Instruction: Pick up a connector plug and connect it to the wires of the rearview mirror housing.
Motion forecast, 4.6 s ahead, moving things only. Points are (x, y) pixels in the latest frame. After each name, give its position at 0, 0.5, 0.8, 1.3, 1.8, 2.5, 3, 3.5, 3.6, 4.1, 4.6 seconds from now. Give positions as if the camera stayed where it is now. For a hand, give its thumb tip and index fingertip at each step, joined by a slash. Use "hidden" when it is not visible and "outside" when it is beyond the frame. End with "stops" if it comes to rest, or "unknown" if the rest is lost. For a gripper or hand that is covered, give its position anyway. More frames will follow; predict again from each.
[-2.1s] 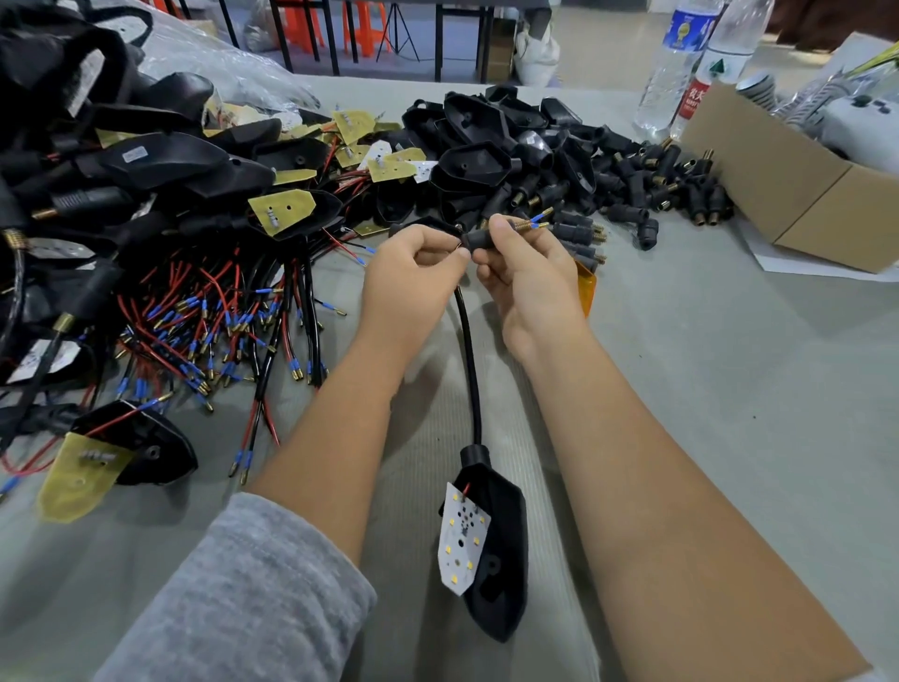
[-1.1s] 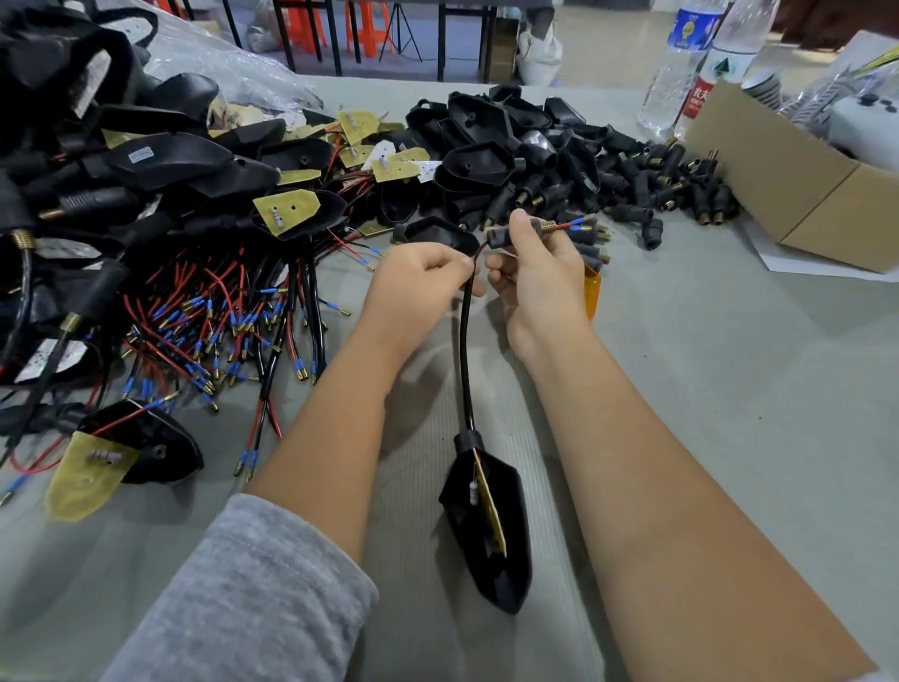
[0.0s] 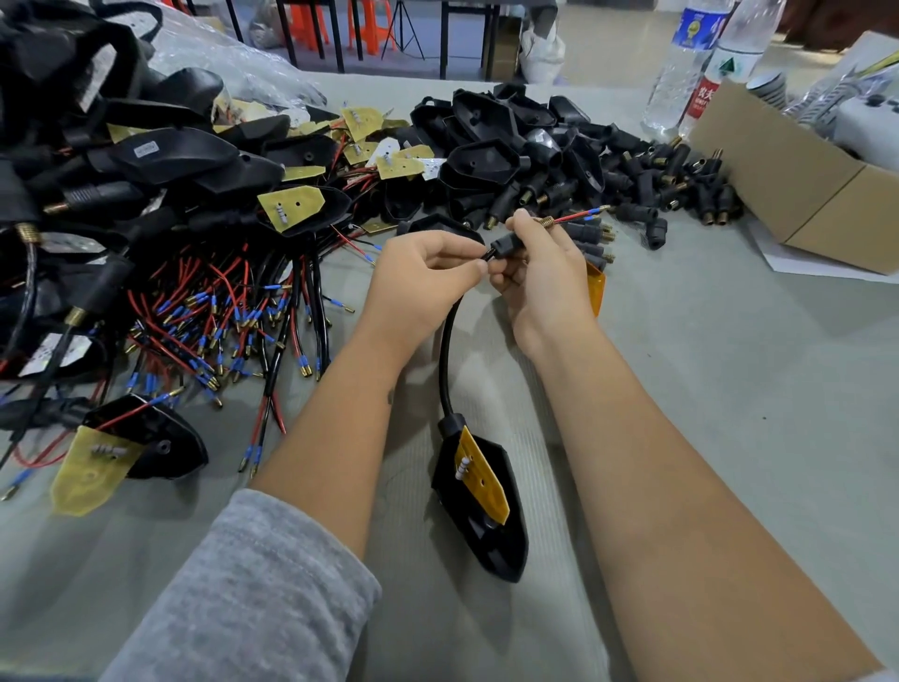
black mirror housing with LED board and cable: (480, 499) (479, 491) (472, 482) (454, 458) (450, 449) (446, 433) (437, 418) (437, 417) (438, 416) (438, 415) (439, 403)
left hand: (480, 267)/(485, 251) (481, 265)/(489, 250) (476, 260)/(469, 249) (479, 259)/(485, 286) (476, 263)/(482, 296) (472, 253)/(485, 285) (481, 255)/(489, 275) (486, 258)/(488, 278) (480, 253)/(486, 274) (481, 242)/(486, 277) (481, 256)/(469, 241)
right hand: (512, 216)/(506, 227) (510, 212)/(503, 228) (490, 218)/(492, 238) (504, 219)/(506, 234) (503, 219)/(505, 232) (510, 215)/(509, 228) (514, 218)/(518, 188) (499, 206)/(497, 236) (520, 207)/(491, 221) (516, 207)/(498, 217) (515, 212)/(494, 223)

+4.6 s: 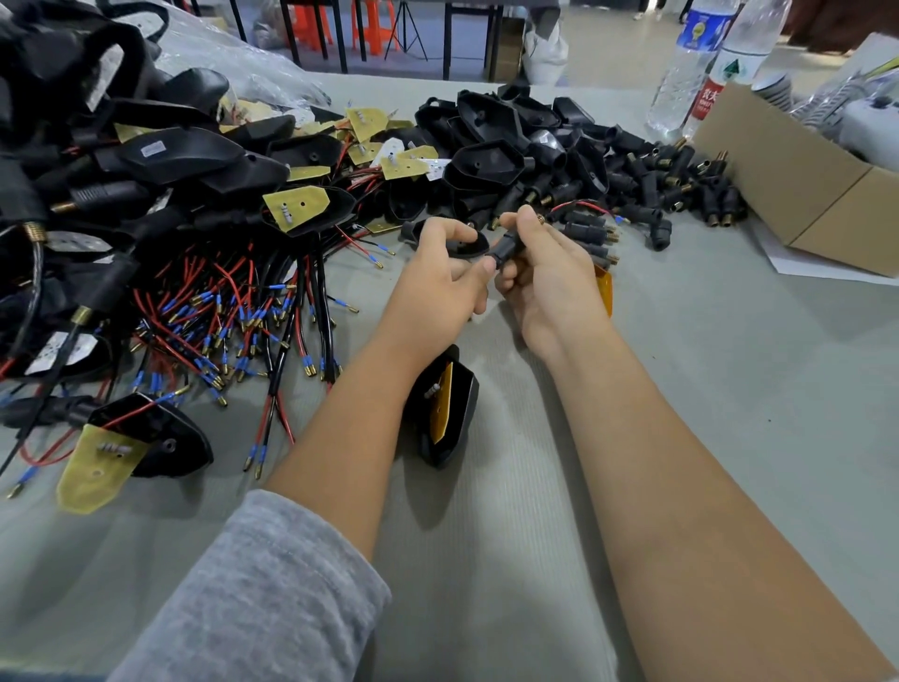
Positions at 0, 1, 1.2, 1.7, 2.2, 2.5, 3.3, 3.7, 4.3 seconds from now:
black mirror housing with LED board and cable: (442, 404) (440, 361) (442, 360) (451, 342) (459, 320) (462, 317) (451, 269) (452, 269) (452, 256)
black connector plug with brass tip: (508, 245) (527, 243) (507, 251) (513, 249) (514, 242) (506, 240) (507, 216) (512, 213) (534, 217)
left hand: (485, 257)/(473, 242) (479, 265)/(499, 284) (481, 267)/(498, 286) (481, 270)/(498, 291) (481, 263)/(497, 278) (482, 259)/(494, 272) (458, 232)/(446, 244) (459, 239)/(450, 246) (440, 239)/(439, 247)
right hand: (519, 213)/(498, 223) (546, 210)/(524, 223) (517, 211)/(498, 232) (525, 211)/(507, 232) (532, 209)/(512, 224) (524, 211)/(502, 225) (469, 238)/(500, 220) (461, 263)/(522, 206) (478, 249)/(529, 208)

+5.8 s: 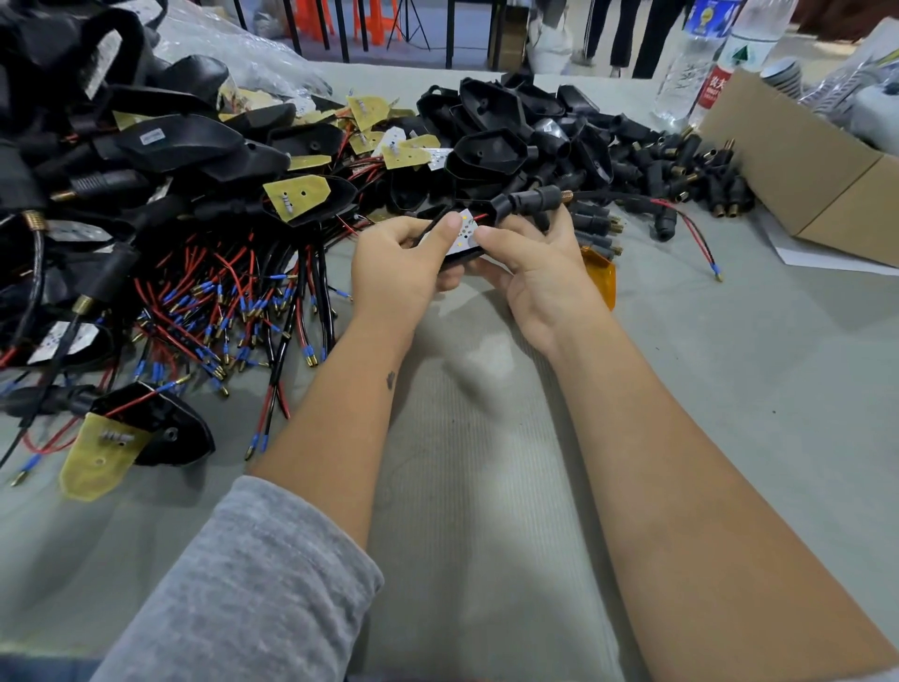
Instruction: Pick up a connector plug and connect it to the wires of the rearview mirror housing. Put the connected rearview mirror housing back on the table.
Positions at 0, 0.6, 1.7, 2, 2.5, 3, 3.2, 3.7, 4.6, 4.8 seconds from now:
black mirror housing with LED board and cable: (452, 236) (433, 234) (389, 211) (386, 216) (391, 206) (299, 164) (305, 164) (339, 109) outside outside
black connector plug with brass tip: (535, 200) (522, 215) (485, 204) (481, 210) (486, 215) (401, 202) (402, 210) (391, 187) outside outside
left hand: (454, 215)/(458, 234) (436, 217)/(441, 214) (362, 190)/(387, 203) (359, 198)/(377, 205) (360, 185)/(410, 202) (405, 198)/(412, 181) (402, 209)/(410, 184) (399, 185)/(405, 158) outside outside
right hand: (474, 235)/(515, 192) (560, 201)/(547, 199) (557, 216)/(547, 211) (525, 219)/(531, 210) (530, 228)/(530, 219) (443, 240)/(428, 268) (439, 237)/(441, 254) (430, 256)/(397, 250) outside outside

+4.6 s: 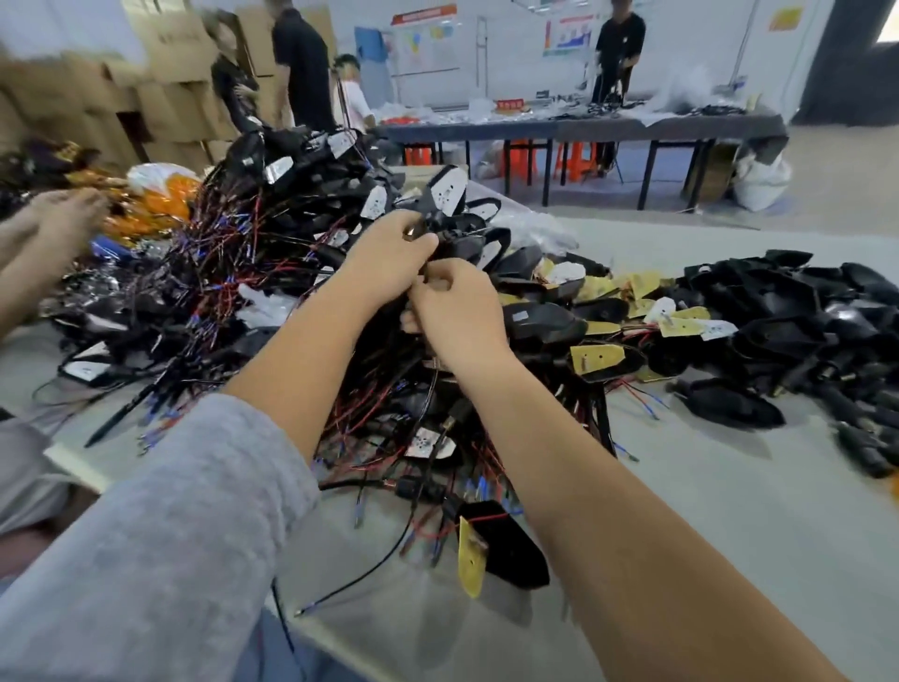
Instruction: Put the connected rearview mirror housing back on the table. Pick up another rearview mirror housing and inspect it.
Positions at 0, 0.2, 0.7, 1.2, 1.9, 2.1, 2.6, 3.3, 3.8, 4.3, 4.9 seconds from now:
black mirror housing with LED board and cable: (445, 194) (457, 212) (462, 214) (462, 214) (462, 214) (462, 214) (462, 214) (462, 214) (462, 214) (462, 214) hidden
black connector plug with brass tip: (417, 239) (426, 258) (417, 271) (417, 271) (417, 271) (417, 271) (417, 271) (417, 271) (417, 271) (417, 271) hidden
white LED board with black sleeved cable: hidden hidden hidden hidden (741, 482) (761, 468) (827, 451) outside (875, 450) outside (876, 427)
black sleeved cable with blue-tipped wires: hidden hidden hidden hidden (748, 531) (730, 515) (719, 501) (720, 507) (708, 508) (814, 588) (814, 588)
left hand: (432, 240)/(434, 242) (426, 262)/(422, 233) (592, 358)/(591, 379) (667, 434)/(682, 402) (712, 419)/(751, 429) (774, 442)/(820, 455) (809, 482)/(834, 468) (784, 431)/(824, 474) (697, 395)/(697, 366) (767, 448)/(806, 463) (684, 408)/(698, 412)
right hand: (416, 288)/(408, 281) (444, 301)/(431, 285) (610, 399)/(592, 413) (729, 439)/(715, 463) (741, 446)/(713, 454) (776, 427)/(745, 446) (834, 421)/(809, 424) outside (855, 427)/(828, 439) outside outside

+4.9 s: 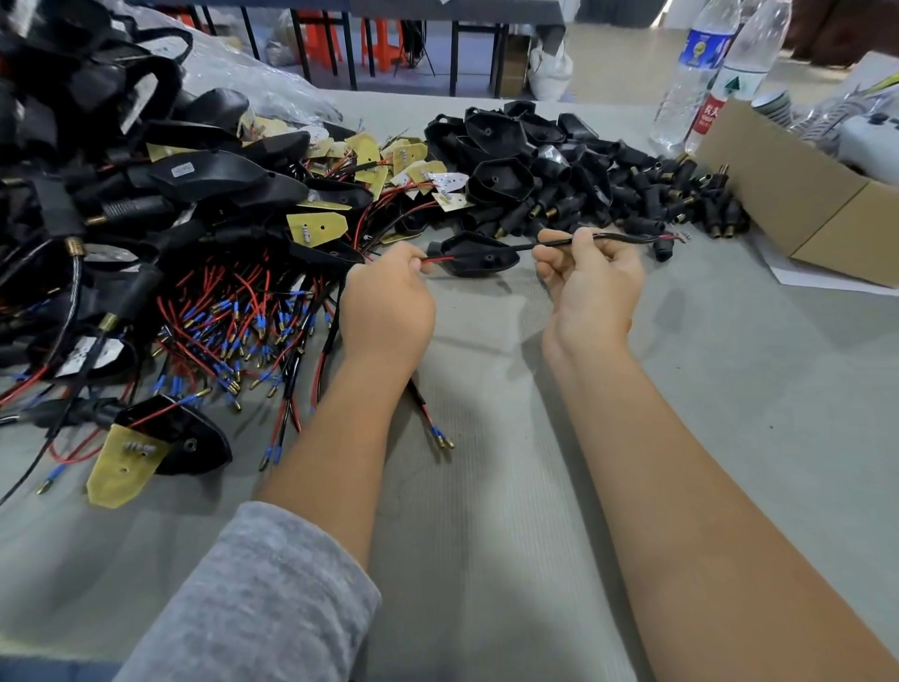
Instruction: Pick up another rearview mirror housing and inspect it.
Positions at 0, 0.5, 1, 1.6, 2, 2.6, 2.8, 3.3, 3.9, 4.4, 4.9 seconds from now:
black mirror housing shell: (473, 255) (473, 255) (473, 255) (472, 278) (469, 281) (497, 250) (504, 251) (495, 262) (495, 257) stops
white LED board with black sleeved cable: (548, 243) (548, 245) (584, 253) (617, 253) (614, 252) (612, 271) (603, 266) (593, 261) (575, 260) (543, 255) (489, 241)
left hand: (403, 258)/(423, 263) (379, 255)/(400, 260) (448, 264)/(458, 260) (448, 275)/(456, 251) (464, 291)/(446, 253) (462, 267)/(462, 235) (467, 269)/(457, 228) (442, 241)/(442, 235) (442, 241)/(460, 235) (434, 229)/(436, 223) (409, 216)/(440, 209)
right hand: (581, 236)/(583, 238) (639, 240)/(622, 249) (491, 245)/(477, 247) (545, 233)/(508, 248) (513, 253)/(502, 260) (500, 255)/(500, 246) (491, 257)/(490, 250) (539, 231)/(514, 250) (514, 225)/(491, 248) (503, 236)/(490, 249) (532, 234)/(516, 241)

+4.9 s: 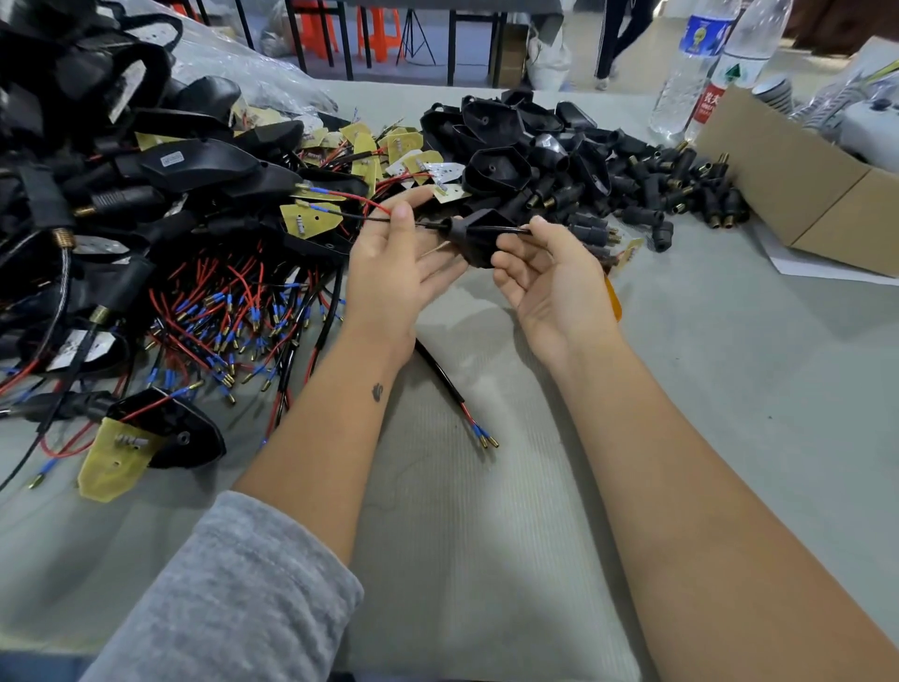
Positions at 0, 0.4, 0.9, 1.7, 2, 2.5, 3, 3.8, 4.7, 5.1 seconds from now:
black mirror housing shell: (487, 236) (500, 231) (486, 227) (458, 223) (466, 230) (484, 235) (485, 243) (481, 318) (474, 344) (485, 343)
white LED board with black sleeved cable: (485, 229) (445, 234) (405, 229) (352, 234) (338, 231) (344, 234) (341, 222) (441, 228) (499, 215) (494, 217)
left hand: (402, 204)/(434, 197) (458, 233)/(478, 213) (431, 214)/(448, 203) (381, 214)/(409, 213) (408, 215)/(419, 214) (428, 225)/(450, 209) (411, 220)/(433, 219) (461, 243)/(481, 263) (496, 274)/(520, 296) (453, 240)/(463, 254)
right hand: (528, 222)/(512, 230) (502, 220)/(490, 239) (507, 220)/(495, 225) (511, 229)/(510, 230) (502, 238)/(499, 243) (499, 231)/(506, 242) (486, 237)/(506, 237) (502, 230)/(488, 268) (496, 238)/(489, 256) (492, 248)/(489, 266)

